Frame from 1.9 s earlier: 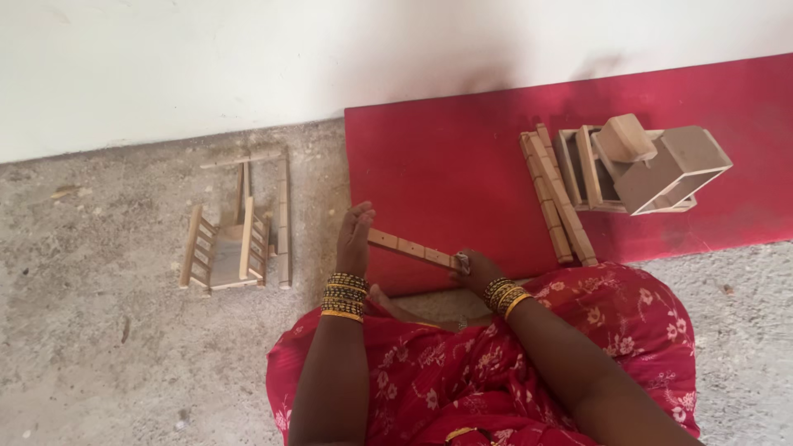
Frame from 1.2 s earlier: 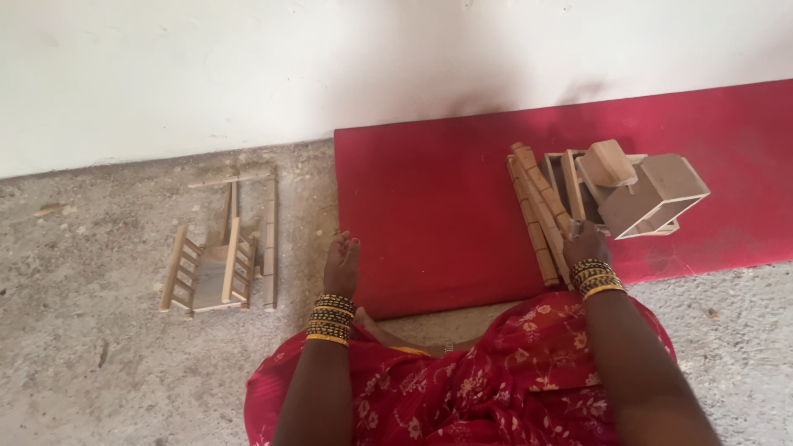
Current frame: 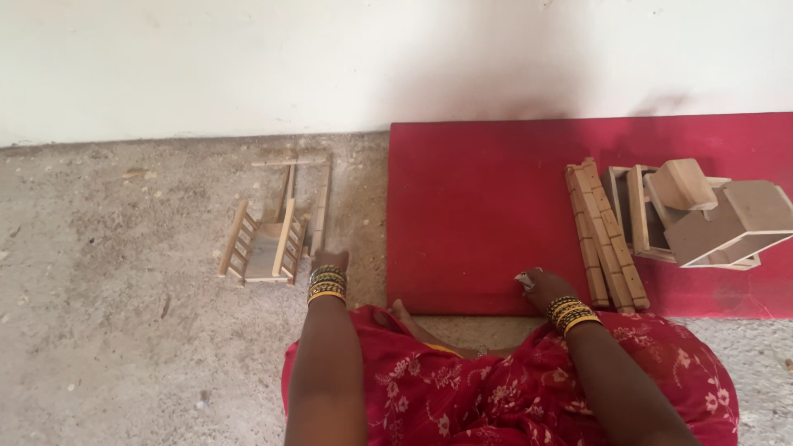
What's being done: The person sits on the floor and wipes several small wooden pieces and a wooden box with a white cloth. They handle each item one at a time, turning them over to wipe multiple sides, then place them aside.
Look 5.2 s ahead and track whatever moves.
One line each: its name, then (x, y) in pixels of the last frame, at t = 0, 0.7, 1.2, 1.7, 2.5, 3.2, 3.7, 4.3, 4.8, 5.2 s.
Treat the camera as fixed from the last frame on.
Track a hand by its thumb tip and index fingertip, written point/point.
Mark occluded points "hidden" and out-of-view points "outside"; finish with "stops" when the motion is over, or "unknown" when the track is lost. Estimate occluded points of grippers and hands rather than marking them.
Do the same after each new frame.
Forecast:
notched wooden stick: (321, 216) (328, 218) (403, 226) (447, 267) (443, 269) (449, 275) (459, 282) (457, 276) (457, 281) (454, 287)
white cloth: (525, 280) (525, 280) (526, 276) (512, 271) (481, 270) (476, 275) (432, 269) (444, 266) (475, 281) (461, 280)
left hand: (348, 249)/(322, 249) (338, 249)/(329, 260) (351, 234)/(355, 251) (386, 232)/(396, 245) (391, 240)/(395, 236) (396, 243)/(403, 236) (402, 253)/(412, 237) (418, 249)/(398, 223) (417, 264)/(412, 224) (413, 276)/(421, 233)
right hand: (523, 290)/(525, 274) (522, 285)/(525, 273) (521, 278)/(523, 269) (504, 253)/(502, 233) (467, 279)/(473, 271) (456, 286)/(466, 269) (414, 280)/(424, 270) (432, 275)/(442, 265) (457, 292)/(465, 274) (448, 289)/(451, 281)

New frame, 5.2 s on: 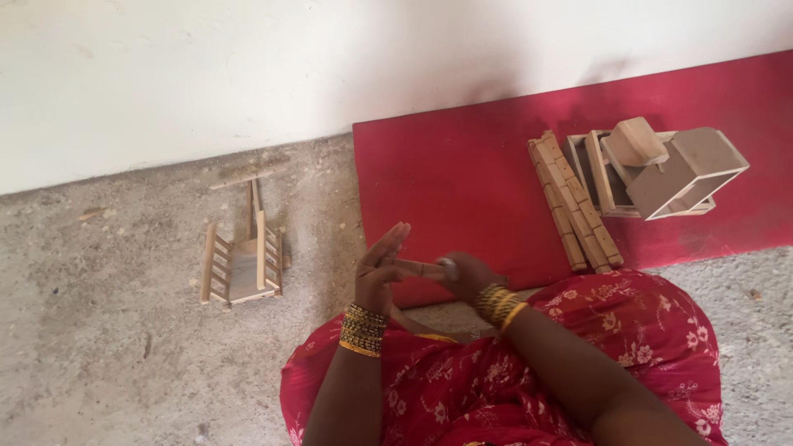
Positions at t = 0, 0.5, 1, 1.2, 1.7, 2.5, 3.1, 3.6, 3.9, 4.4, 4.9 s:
notched wooden stick: (440, 273) (448, 276) (427, 261) (444, 265) (443, 271) (447, 280) (436, 269) (428, 270) (437, 275) (426, 274) (430, 272)
white cloth: (446, 268) (423, 270) (464, 264) (430, 259) (437, 267) (420, 274) (448, 266) (473, 273) (428, 273) (466, 275) (456, 277)
left hand: (399, 270)/(399, 226) (394, 261)/(403, 231) (373, 233)/(368, 224) (383, 240)/(383, 224) (382, 251)/(389, 222) (391, 270)/(398, 229) (359, 237)/(369, 227) (352, 241)/(356, 235) (372, 238)/(376, 225) (352, 242)/(355, 233) (372, 236)/(376, 224)
right hand: (435, 278)/(437, 270) (413, 282)/(421, 268) (450, 277)/(456, 263) (420, 261)/(429, 251) (425, 281)/(431, 267) (412, 287)/(419, 271) (437, 276)/(443, 267) (468, 279)/(468, 271) (417, 280)/(423, 270) (460, 283)/(461, 272) (445, 283)/(449, 279)

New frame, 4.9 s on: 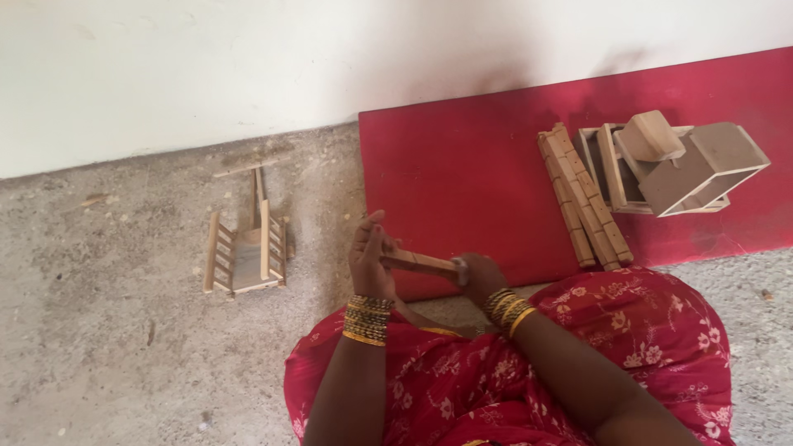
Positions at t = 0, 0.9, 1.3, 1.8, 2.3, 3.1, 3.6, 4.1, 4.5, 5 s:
notched wooden stick: (435, 265) (426, 267) (428, 267) (507, 174) (550, 202) (555, 206) stops
wooden toy cart: (248, 247) (248, 247) (248, 247) (248, 247) (248, 247) (253, 246) (326, 202) (427, 226) (453, 228) (447, 238)
white cloth: (460, 270) (460, 273) (455, 274) (541, 227) (559, 236) (509, 253) (504, 253) (519, 234) (420, 246) (459, 241)
left hand: (377, 228)/(381, 216) (361, 229)/(362, 219) (376, 241)/(376, 216) (357, 225)/(357, 219) (380, 233)/(376, 224) (283, 252)/(283, 259) (312, 219)/(317, 221) (410, 231)/(411, 229) (451, 274)/(442, 268) (449, 293)/(441, 290)
right hand: (449, 276)/(453, 272) (446, 280)/(453, 267) (441, 281)/(447, 271) (528, 226)/(532, 231) (555, 240)/(579, 225) (500, 253)/(493, 246) (497, 252)/(489, 245) (512, 222)/(503, 220) (436, 239)/(433, 222) (459, 245)/(455, 228)

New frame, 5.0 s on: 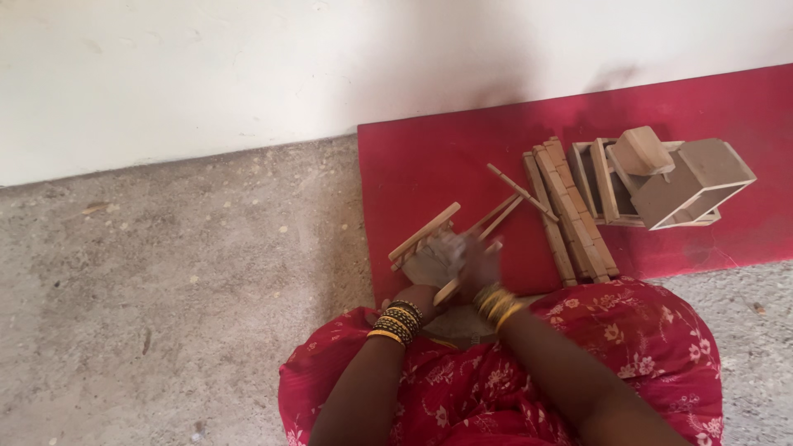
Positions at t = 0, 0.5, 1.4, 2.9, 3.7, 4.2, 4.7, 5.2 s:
wooden toy cart: (444, 249) (448, 250) (455, 253) (464, 253) (467, 247) (466, 245) (463, 244) (450, 247)
white cloth: (456, 251) (494, 222) (447, 240) (449, 242) (479, 252) (455, 271) (458, 275) (478, 233)
left hand: (446, 304)/(438, 301) (435, 310)/(437, 296) (407, 257)/(406, 260) (423, 262)/(413, 267) (440, 255)/(436, 249) (435, 258)/(430, 251) (431, 255)/(423, 247) (420, 252)/(410, 252)
right hand: (456, 256)/(452, 239) (486, 220)/(492, 212) (453, 248)/(458, 244) (442, 285)/(448, 271) (484, 254)/(496, 240) (456, 299)/(450, 292) (461, 297)/(462, 288) (487, 252)/(493, 258)

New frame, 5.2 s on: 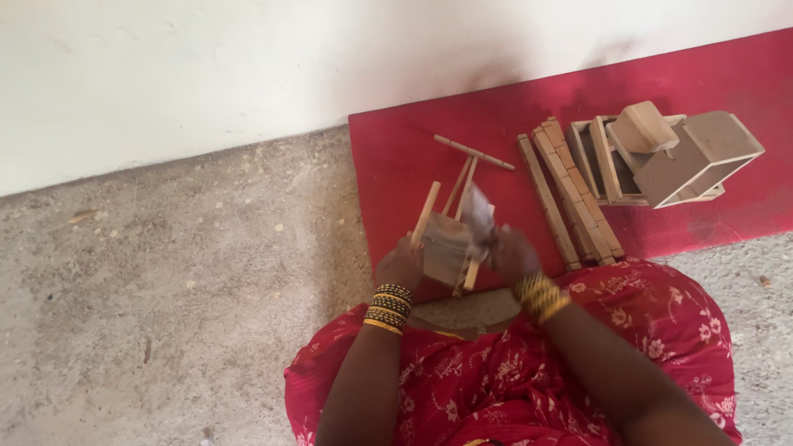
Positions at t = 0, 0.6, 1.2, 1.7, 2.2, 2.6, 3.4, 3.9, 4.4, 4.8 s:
wooden toy cart: (451, 235) (446, 237) (433, 233) (286, 232) (260, 248) (247, 257) stops
white cloth: (478, 219) (465, 215) (498, 245) (495, 250) (496, 252) (483, 258) (477, 257) (497, 275) (484, 259) (526, 240)
left hand: (420, 243)/(410, 242) (415, 246)/(402, 244) (408, 230)/(394, 238) (266, 237)/(263, 254) (238, 269)/(237, 273) (265, 227)/(241, 222) (462, 261)/(462, 242) (487, 270)/(498, 254) (459, 254)/(483, 249) (457, 264)/(456, 251)
right hand: (488, 239)/(494, 245) (470, 239)/(476, 238) (503, 253)/(508, 252) (502, 258)/(506, 252) (502, 260)/(509, 253) (500, 255)/(498, 239) (534, 235)/(543, 216) (512, 244)/(478, 255) (475, 270)/(476, 261) (518, 239)/(515, 234)

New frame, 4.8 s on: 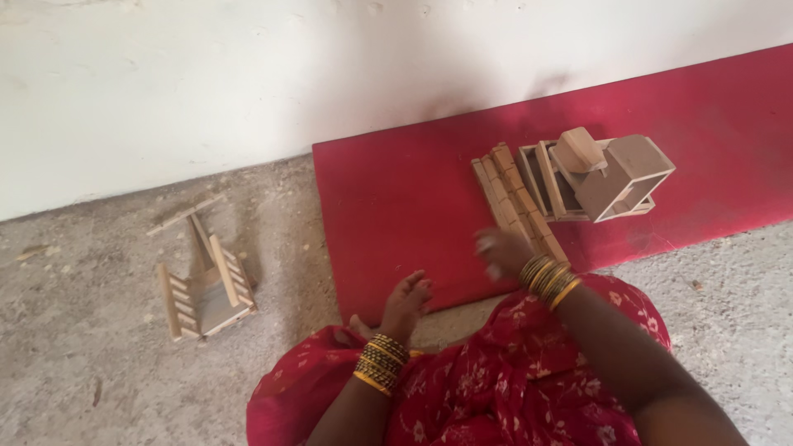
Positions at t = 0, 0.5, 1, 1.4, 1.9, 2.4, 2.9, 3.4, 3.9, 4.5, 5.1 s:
white cloth: (488, 258) (627, 207) (602, 212) (514, 234) (446, 295) (423, 280) (463, 277) (484, 247) (428, 245) (438, 232) (434, 227)
wooden toy truck: (612, 173) (616, 173) (608, 174) (487, 203) (446, 246) (437, 252) (436, 258) (433, 266) (418, 260) (422, 255) (418, 260)
left hand: (423, 284)/(422, 271) (411, 283)/(413, 277) (413, 268)/(414, 261) (419, 264)/(419, 257) (432, 259)/(425, 237) (398, 270)/(424, 267) (391, 274)/(430, 276) (419, 257)/(419, 269) (436, 269)/(397, 248) (433, 272)/(394, 250) (430, 272)/(393, 250)
right hand: (481, 256)/(478, 253) (601, 196)/(621, 198) (600, 196)/(609, 192) (506, 226)/(509, 220) (431, 294)/(433, 281) (417, 280)/(420, 256) (429, 312)/(418, 283) (496, 219)/(481, 220) (422, 244)/(419, 225) (431, 233)/(431, 222) (419, 237)/(423, 241)

